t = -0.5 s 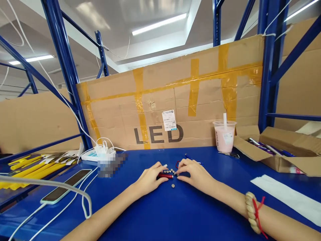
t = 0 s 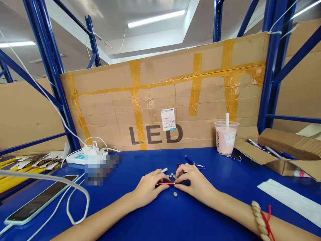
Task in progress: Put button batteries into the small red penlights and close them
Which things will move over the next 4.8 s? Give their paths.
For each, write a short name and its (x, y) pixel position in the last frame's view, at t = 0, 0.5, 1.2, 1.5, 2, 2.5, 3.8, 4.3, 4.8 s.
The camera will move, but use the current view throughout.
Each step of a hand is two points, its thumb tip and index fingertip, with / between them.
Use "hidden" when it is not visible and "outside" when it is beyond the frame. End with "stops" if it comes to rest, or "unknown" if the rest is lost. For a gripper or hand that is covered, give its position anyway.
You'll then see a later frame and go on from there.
small red penlight: (166, 183) (161, 173) (158, 183) (161, 175) hidden hidden hidden hidden hidden
left hand: (168, 184)/(170, 182) (158, 175)/(161, 177) (157, 175)/(162, 173) (157, 176)/(163, 170) (158, 177)/(162, 169) (154, 176)/(159, 168) unknown
right hand: (174, 184)/(173, 187) (162, 171)/(162, 174) (167, 189)/(169, 188) unknown

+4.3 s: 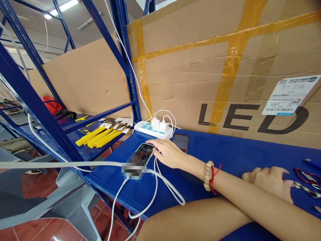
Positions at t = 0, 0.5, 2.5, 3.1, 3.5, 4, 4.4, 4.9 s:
small red penlight: hidden hidden (289, 180) (288, 180) (294, 182) (298, 184) (298, 185) (295, 182)
right hand: (154, 149)/(146, 143) (232, 138)/(223, 134) unknown

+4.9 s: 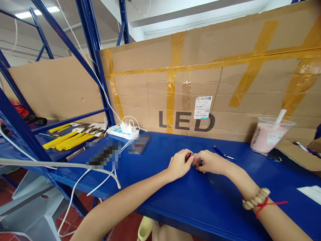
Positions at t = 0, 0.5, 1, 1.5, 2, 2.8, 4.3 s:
small red penlight: (189, 156) (186, 154) (187, 155) (189, 155) (192, 158) (190, 154) (197, 164)
left hand: (193, 156)/(193, 157) (190, 153)/(191, 154) (194, 154)/(194, 155) (195, 154)/(196, 157) (196, 157)/(199, 159) (192, 152)/(195, 156) (201, 165)/(203, 169)
right hand: (199, 168)/(195, 168) (199, 164)/(194, 165) (201, 162)/(200, 161) (228, 174)/(225, 168) (220, 174)/(222, 175) (205, 163)/(207, 163) (203, 165)/(205, 165)

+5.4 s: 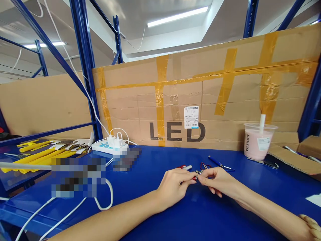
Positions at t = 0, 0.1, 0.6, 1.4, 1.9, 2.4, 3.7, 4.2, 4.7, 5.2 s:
left hand: (195, 179)/(201, 182) (194, 178)/(199, 181) (191, 173)/(197, 180) (195, 181)/(194, 184) (196, 182)/(199, 182) (197, 177)/(199, 174) (195, 178)/(201, 179) (197, 176)/(200, 177) (197, 177)/(200, 179) (197, 181)/(199, 184)
right hand: (193, 179)/(200, 186) (192, 178)/(200, 185) (198, 175)/(195, 173) (197, 178)/(200, 181) (197, 181)/(200, 185) (197, 175)/(201, 178) (197, 180)/(199, 181) (198, 175)/(201, 178) (198, 176)/(202, 178) (201, 180)/(203, 184)

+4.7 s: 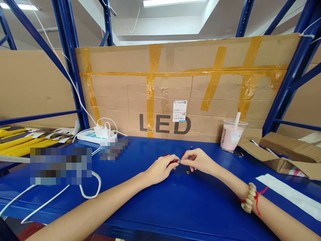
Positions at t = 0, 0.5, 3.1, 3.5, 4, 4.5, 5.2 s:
left hand: (178, 163)/(180, 165) (177, 166)/(179, 169) (174, 166)/(174, 163) (171, 160)/(174, 163) (172, 159)/(174, 165) (176, 164)/(177, 171) (178, 167)/(178, 172)
right hand: (179, 162)/(182, 165) (181, 166)/(183, 169) (177, 156)/(180, 157) (178, 157)/(182, 162) (178, 161)/(178, 160) (179, 164)/(181, 164) (179, 168)/(182, 165)

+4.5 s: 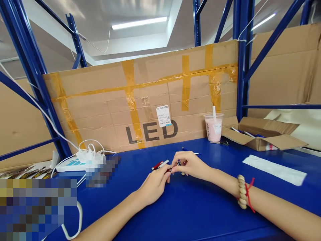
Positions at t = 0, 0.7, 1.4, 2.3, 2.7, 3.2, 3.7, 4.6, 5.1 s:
small red penlight: (168, 171) (170, 172) (170, 173) (170, 172) (168, 171) (168, 176) (166, 175) (164, 167) (163, 166)
left hand: (169, 171)/(171, 178) (171, 174)/(173, 179) (171, 176)/(174, 177) (170, 174)/(172, 172) (169, 174)/(173, 170) (168, 178)/(170, 179) (168, 175)/(169, 179) (167, 167)/(168, 165) (166, 167)/(167, 164)
right hand: (170, 171)/(173, 170) (172, 174)/(175, 170) (172, 176)/(176, 172) (171, 172)/(176, 171) (170, 171)/(176, 172) (171, 172)/(177, 180) (170, 171)/(179, 182) (182, 156)/(190, 165) (178, 158)/(186, 169)

